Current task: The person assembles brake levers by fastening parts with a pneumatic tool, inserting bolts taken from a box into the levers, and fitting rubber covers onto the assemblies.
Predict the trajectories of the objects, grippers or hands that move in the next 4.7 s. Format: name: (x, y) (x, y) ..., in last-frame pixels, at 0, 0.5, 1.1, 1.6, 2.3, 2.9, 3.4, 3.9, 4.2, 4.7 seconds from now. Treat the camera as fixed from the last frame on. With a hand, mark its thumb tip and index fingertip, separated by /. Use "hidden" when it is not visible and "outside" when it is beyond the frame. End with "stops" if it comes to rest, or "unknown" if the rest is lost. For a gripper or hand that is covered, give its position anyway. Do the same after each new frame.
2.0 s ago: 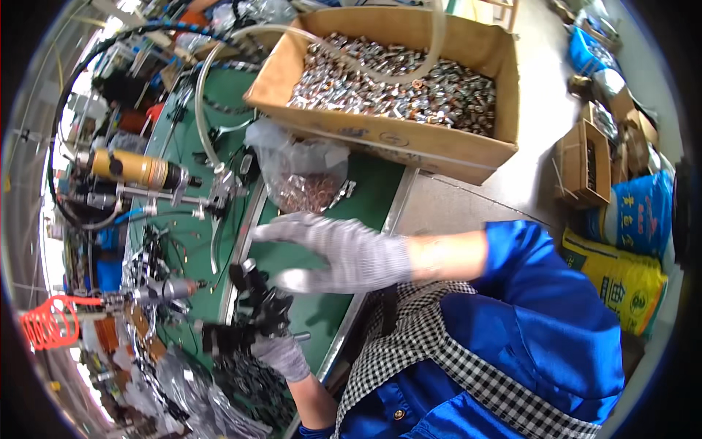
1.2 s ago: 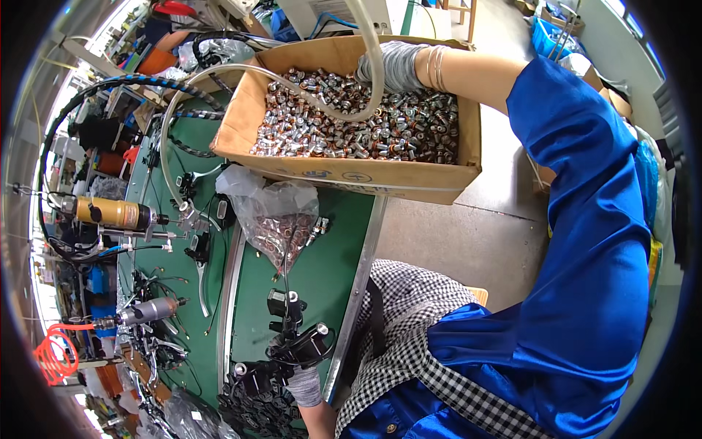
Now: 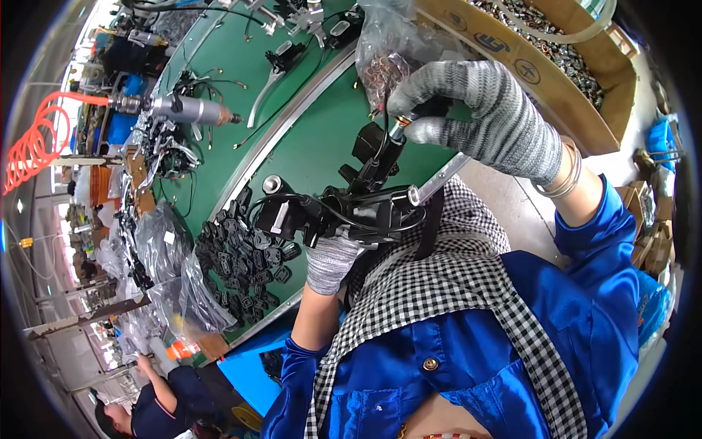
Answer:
bunch of black brake levers: (342, 204) (341, 202) (340, 202) (349, 193) (335, 184) (329, 190) (330, 181) (348, 169) (321, 189) (307, 195)
silver bolt with copper washers: (400, 126) (401, 140) (402, 131) (417, 130) (390, 127) (382, 138) (379, 131) (407, 104) (362, 111) (344, 113)
silver bolt with copper washers: hidden hidden hidden hidden hidden hidden hidden (463, 135) (392, 151) (373, 155)
left hand: (374, 228)/(358, 201) (358, 233)/(357, 213) (352, 217)/(343, 200) (352, 215)/(341, 191) (340, 203)/(337, 190) (342, 218)/(338, 204) (346, 206)/(343, 191) (360, 206)/(353, 186) (342, 225)/(324, 199) (337, 228)/(311, 206)
right hand: (417, 135)/(400, 104) (415, 148)/(402, 127) (399, 136)/(406, 110) (418, 122)/(423, 116) (585, 57)/(578, 51) (560, 65)/(552, 55) (574, 53)/(568, 51) (474, 143)/(467, 114) (402, 159)/(392, 133) (383, 161)/(384, 135)

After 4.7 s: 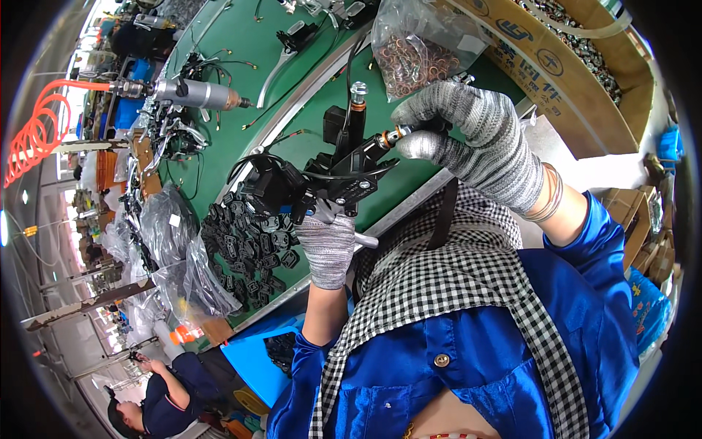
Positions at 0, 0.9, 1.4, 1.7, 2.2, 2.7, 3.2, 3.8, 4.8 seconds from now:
bunch of black brake levers: (318, 178) (314, 186) (322, 178) (308, 178) (325, 169) (331, 170) (352, 161) (372, 176) (382, 180)
silver bolt with copper washers: (359, 94) (348, 94) (355, 87) (344, 96) (360, 96) (373, 100) (396, 96) hidden hidden
silver bolt with copper washers: (392, 137) (395, 139) (410, 127) (410, 131) (396, 150) (402, 150) (431, 141) hidden (460, 162)
silver bolt with copper washers: hidden hidden hidden hidden hidden hidden hidden (345, 139) (378, 134)
left hand: (348, 213)/(322, 189) (307, 202)/(299, 193) (313, 193)/(308, 187) (318, 187)/(298, 187) (351, 175)/(336, 167) (356, 180)/(347, 170) (363, 184)/(359, 172) (366, 189)/(346, 164) (363, 204)/(350, 182)
right hand: (402, 144)/(403, 117) (397, 133)/(401, 123) (420, 109)/(419, 120) (429, 127)/(440, 129) (583, 85)/(582, 82) (573, 62)/(569, 58) (609, 26)/(605, 28) (364, 143)/(345, 119) (394, 142)/(375, 115)

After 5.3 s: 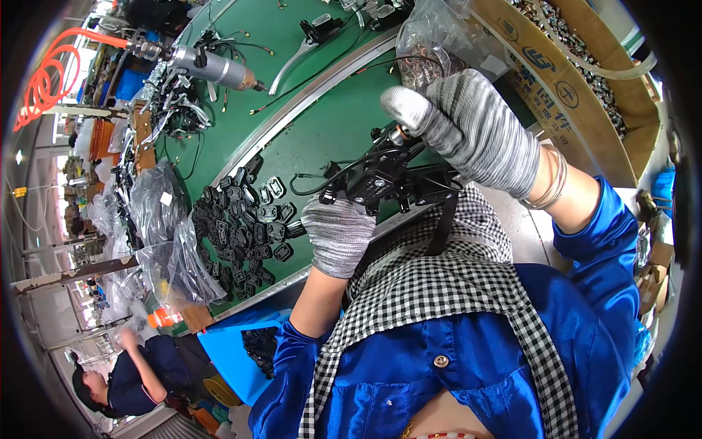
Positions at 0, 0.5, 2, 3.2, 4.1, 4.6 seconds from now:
bunch of black brake levers: (384, 178) (383, 173) (205, 210) (99, 161) (174, 72) hidden
silver bolt with copper washers: (400, 134) (400, 123) (147, 238) hidden hidden hidden
left hand: (363, 198)/(351, 178) (362, 193)/(350, 174) (257, 206)/(249, 204) (126, 164)/(122, 155) (150, 84)/(140, 82) (318, 84)/(311, 63)
right hand: (398, 116)/(414, 103) (402, 111)/(422, 97) (451, 141)/(454, 141) (424, 152)/(420, 134) (430, 173)/(429, 161) (426, 176)/(425, 162)

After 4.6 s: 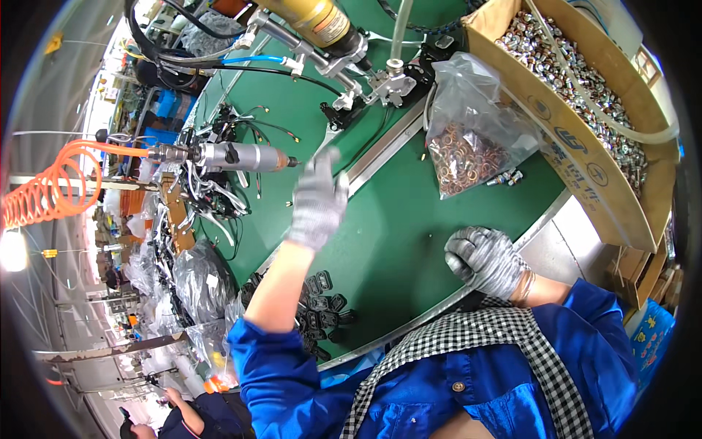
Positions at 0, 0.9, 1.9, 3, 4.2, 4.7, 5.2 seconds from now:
brake lever with silver handle and wire: (335, 121) (341, 63) (366, 38) (269, 120) (351, 205) (348, 221) (351, 206)
brake lever with silver handle and wire: hidden hidden hidden (263, 109) (386, 215) (386, 214) (382, 202)
brake lever with silver handle and wire: hidden hidden hidden (278, 104) (398, 192) (412, 231) (410, 243)
left hand: (344, 179)/(333, 156) (356, 86)/(351, 89) (418, 62)/(401, 41) (298, 154)/(290, 140) (345, 246)/(337, 239) (401, 260)/(391, 252) (360, 227)/(345, 216)
right hand: (453, 262)/(451, 249) (448, 268)/(444, 254) (441, 266)/(435, 250) (433, 248)/(435, 239) (399, 192)/(397, 169) (466, 183)/(456, 170) (412, 241)/(391, 215)

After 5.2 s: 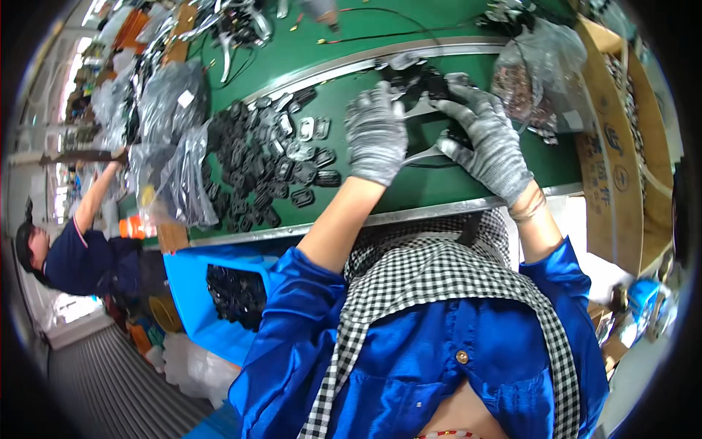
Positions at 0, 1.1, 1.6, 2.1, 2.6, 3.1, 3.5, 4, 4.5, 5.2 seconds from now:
black cover with rubber seal: hidden (329, 118) (371, 104) (421, 83) (423, 92) (423, 101) (430, 101) (427, 99) (420, 50) (412, 71)
left hand: (392, 105)/(382, 86) (272, 141)/(256, 140) (366, 110)/(358, 90) (413, 95)/(401, 74) (418, 105)/(411, 88) (397, 97)/(409, 84) (413, 105)/(411, 83) (412, 111)/(409, 88) (392, 93)/(385, 77) (412, 89)/(392, 57)
right hand: (449, 142)/(447, 102) (336, 126)/(331, 108) (381, 92)/(368, 87) (433, 96)/(423, 72) (432, 101)/(431, 84) (444, 108)/(429, 77) (447, 84)/(433, 79) (435, 104)/(430, 77) (425, 36)/(421, 39) (412, 55)/(401, 51)

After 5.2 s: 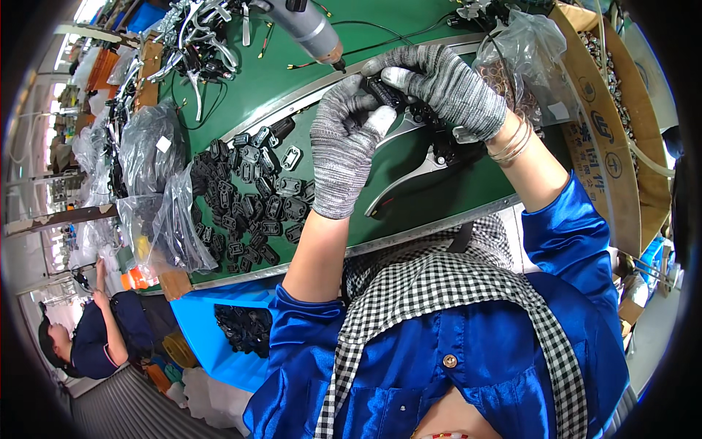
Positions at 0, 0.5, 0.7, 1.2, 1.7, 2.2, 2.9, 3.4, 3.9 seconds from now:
brake lever with silver handle and wire: hidden hidden hidden hidden (370, 86) (378, 98) stops
black cover with rubber seal: (383, 92) (384, 99) (383, 99) (385, 101) (374, 100) (391, 73) (398, 68) (402, 68) (404, 62)
left hand: (386, 110)/(361, 79) (391, 118)/(369, 82) (381, 116)/(366, 84) (366, 108)/(364, 84) (374, 111)/(363, 89) (370, 131)/(360, 117) (365, 129)/(358, 116) stops
right hand: (381, 78)/(369, 74) (383, 89)/(378, 78) (385, 87)/(378, 77) (382, 87)/(377, 78) (379, 100)/(381, 87) (385, 65)/(384, 59) (397, 79)/(384, 65) (399, 74)/(390, 70) (403, 74)/(391, 68)

